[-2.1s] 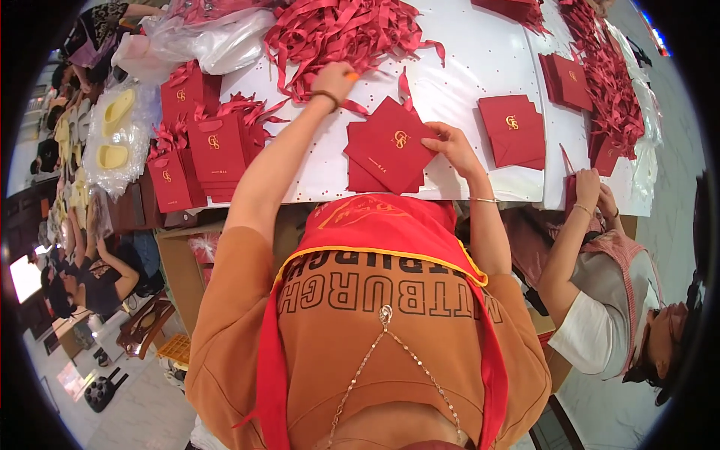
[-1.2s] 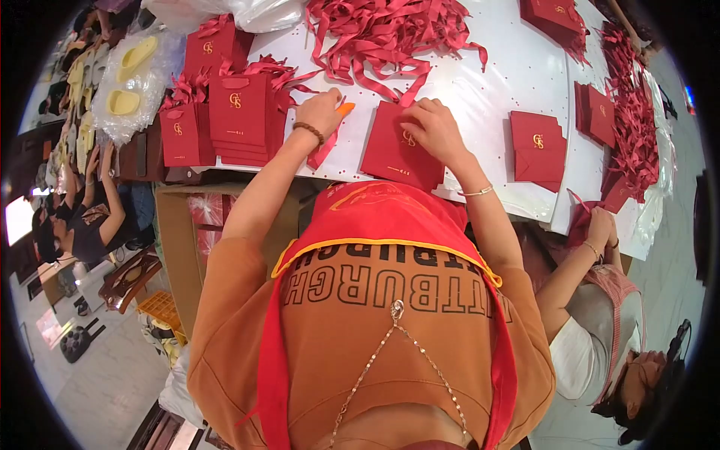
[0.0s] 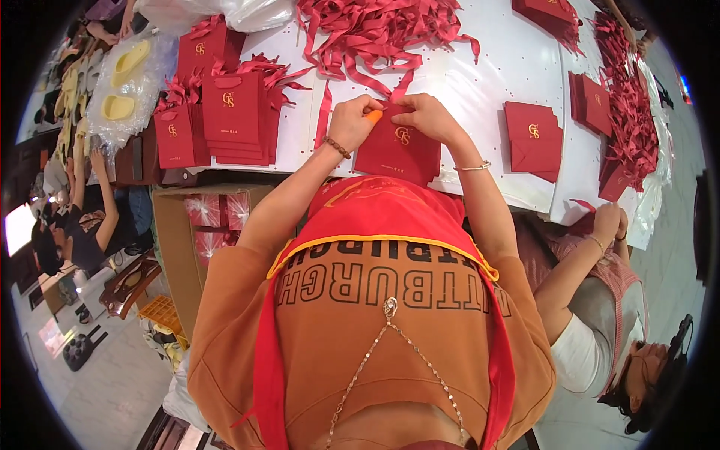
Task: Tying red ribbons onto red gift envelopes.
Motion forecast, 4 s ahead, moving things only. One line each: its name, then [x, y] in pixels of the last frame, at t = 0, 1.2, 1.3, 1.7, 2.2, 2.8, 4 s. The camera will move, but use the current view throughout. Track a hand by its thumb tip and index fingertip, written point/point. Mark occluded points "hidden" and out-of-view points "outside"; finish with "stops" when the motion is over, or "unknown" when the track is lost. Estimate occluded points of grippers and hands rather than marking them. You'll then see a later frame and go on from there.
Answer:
small orange threading tool: [375, 116] [379, 116] [380, 112] [383, 112] [387, 104] [328, 93] [393, 122]
red gift envelope with gold logo: [398, 144] [396, 146] [396, 145] [395, 146] [394, 146] [394, 143] [383, 141]
red satin ribbon: [324, 112] [324, 111] [324, 112] [329, 132] [333, 145] [348, 135] [343, 136]
left hand: [378, 112]/[379, 108] [379, 116]/[381, 115] [380, 114]/[380, 112] [385, 108]/[373, 102] [386, 108]/[382, 109] [329, 90]/[318, 86] [394, 119]/[398, 116]
right hand: [396, 121]/[394, 108] [391, 122]/[386, 107] [391, 122]/[385, 107] [392, 125]/[395, 114] [388, 131]/[389, 122] [392, 121]/[396, 110] [410, 125]/[411, 112]

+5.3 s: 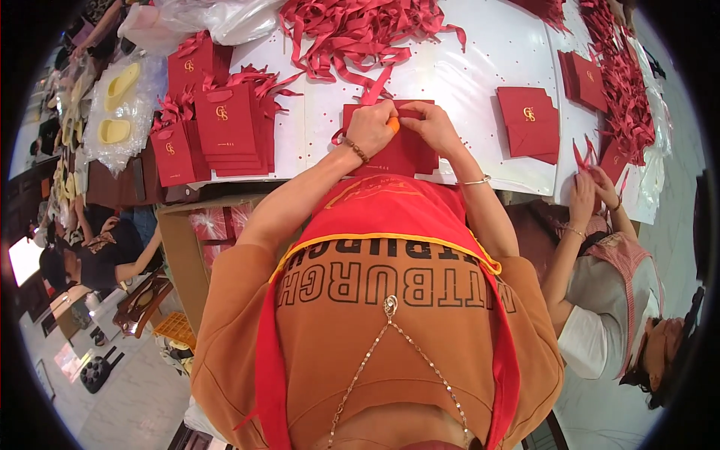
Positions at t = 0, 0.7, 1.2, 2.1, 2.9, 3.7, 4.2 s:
small orange threading tool: [393, 124] [393, 122] [395, 121] [391, 120] [389, 122] [383, 91] [358, 96]
red satin ribbon: [339, 136] [339, 136] [341, 136] [363, 97] [367, 97] [361, 147] [359, 136]
left hand: [394, 117]/[392, 112] [394, 116]/[393, 113] [396, 119]/[395, 114] [393, 118]/[394, 110] [392, 114]/[387, 109] [389, 89]/[388, 94] [365, 94]/[368, 88]

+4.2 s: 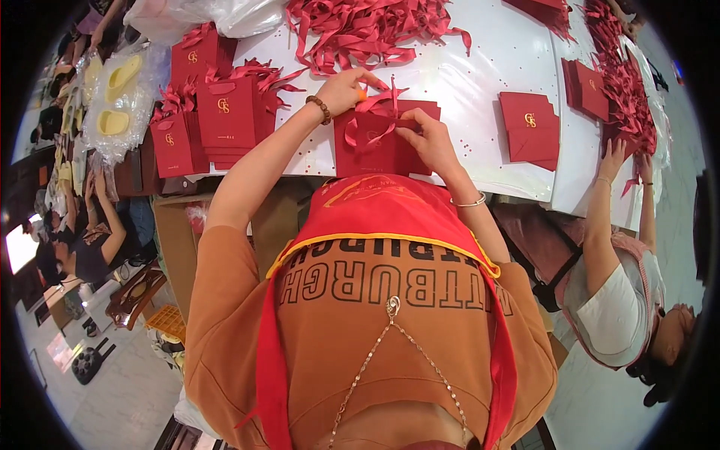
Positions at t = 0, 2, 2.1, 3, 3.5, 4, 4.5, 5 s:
small orange threading tool: [361, 94] [215, 107] [211, 105] [377, 24] outside [324, 15] [353, 55] [319, 86]
red gift envelope with gold logo: [374, 141] [231, 121] [230, 117] [224, 115] stops
red satin ribbon: [360, 135] [221, 87] [225, 85] hidden hidden hidden hidden hidden
left hand: [369, 93]/[372, 87] [212, 98]/[204, 84] [209, 100]/[206, 88] [384, 23]/[383, 24] outside unknown
right hand: [399, 130]/[403, 118] [415, 112]/[416, 105] [438, 120]/[443, 110] [441, 135]/[445, 131] [430, 143]/[436, 132] [431, 142]/[438, 131] [428, 144]/[438, 131] [417, 108]/[424, 96]

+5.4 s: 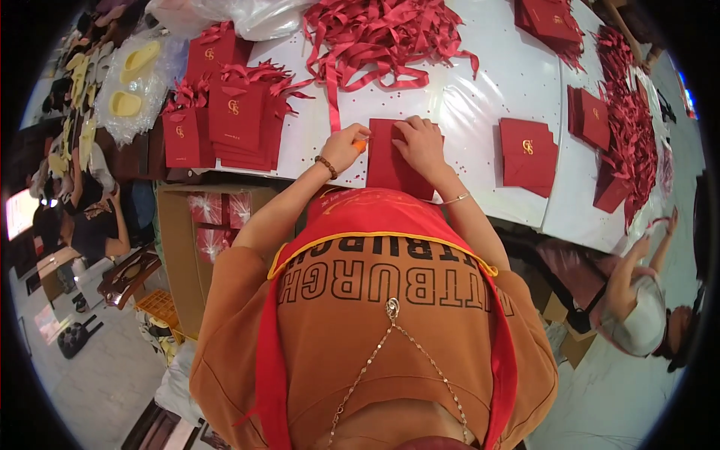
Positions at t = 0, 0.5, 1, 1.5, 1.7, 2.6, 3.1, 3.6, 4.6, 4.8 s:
small orange threading tool: [359, 144] [385, 142] [392, 140] [394, 146] [386, 142] [392, 141] [399, 141] [394, 131] [323, 62] [329, 57]
red satin ribbon: [333, 103] [348, 113] [350, 106] [353, 107] [351, 106] [353, 107] [353, 108] [367, 145] [354, 116] [348, 111]
left hand: [362, 143]/[367, 137] [387, 141]/[388, 137] [394, 136]/[396, 132] [398, 142]/[397, 134] [391, 139]/[389, 136] [394, 137]/[395, 132] [398, 135]/[396, 133] [394, 132]/[388, 133] [325, 58]/[319, 57] [339, 54]/[342, 48]
right hand: [398, 141]/[400, 127] [403, 144]/[406, 128] [409, 143]/[411, 131] [405, 141]/[407, 131] [405, 141]/[407, 131] [406, 144]/[405, 131] [406, 146]/[402, 130] [405, 151]/[409, 142] [406, 141]/[408, 129] [398, 136]/[398, 125]

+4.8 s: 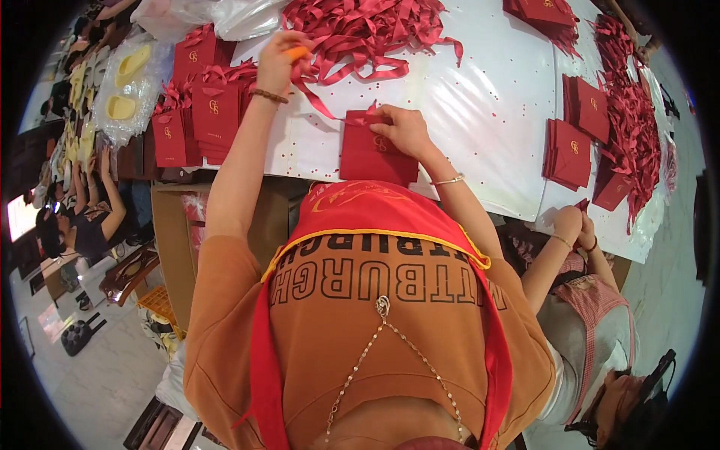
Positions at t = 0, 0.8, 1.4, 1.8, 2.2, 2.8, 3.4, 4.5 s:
small orange threading tool: [296, 53] [372, 128] [379, 131] [380, 132] [385, 133] [385, 136] [384, 121] [352, 54]
red gift envelope with gold logo: [378, 147] [370, 149] [370, 150] [371, 149] [370, 149] [369, 150] [367, 151] [360, 146]
red satin ribbon: [318, 105] [322, 134] [324, 138] [327, 137] [334, 136] [333, 134] [351, 143] [366, 109]
left hand: [305, 48]/[308, 42] [375, 126]/[378, 121] [381, 126]/[381, 117] [384, 130]/[387, 123] [385, 132]/[389, 125] [385, 131]/[388, 121] [384, 123]/[379, 122] [359, 57]/[357, 63]
right hand: [373, 127]/[374, 115] [395, 137]/[400, 124] [395, 135]/[395, 124] [396, 136]/[394, 127] [398, 135]/[399, 128] [398, 139]/[398, 129] [390, 139]/[389, 130] [381, 150]/[385, 132]

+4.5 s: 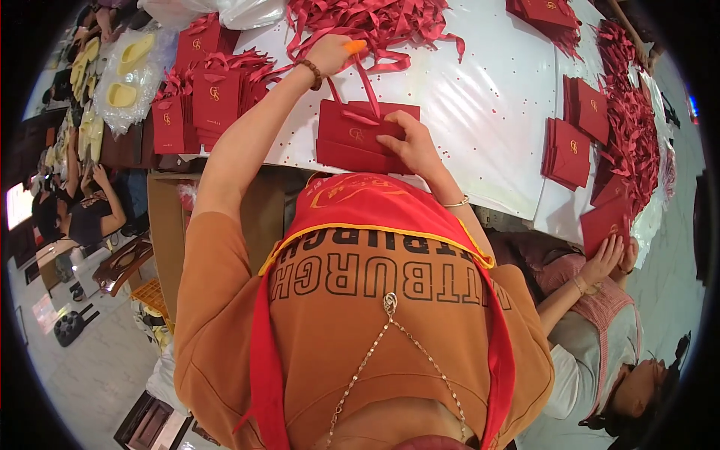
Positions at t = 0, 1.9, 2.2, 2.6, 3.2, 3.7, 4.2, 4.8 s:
small orange threading tool: [354, 46] [360, 89] [350, 88] [340, 91] [365, 121] [360, 113] [364, 117] [367, 115]
red gift envelope with gold logo: [359, 136] [394, 142] [395, 141] [396, 143] [386, 144] stops
red satin ribbon: [367, 101] [384, 95] [389, 85] [400, 81] [382, 78] [386, 79] [388, 85] [388, 86]
red satin ribbon: hidden [289, 102] [285, 96] [288, 101] [315, 108] stops
left hand: [361, 49]/[359, 55] [361, 83]/[355, 80] [356, 85]/[347, 83] [350, 91]/[348, 82] [373, 119]/[368, 112] [367, 111]/[368, 108] [369, 114]/[371, 110] [371, 113]/[372, 113]
right hand: [381, 141]/[385, 123] [392, 123]/[394, 116] [396, 109]/[396, 99] [394, 111]/[395, 104] [376, 111]/[377, 110] [379, 109]/[382, 110] [379, 123]/[380, 107] [380, 125]/[377, 110]

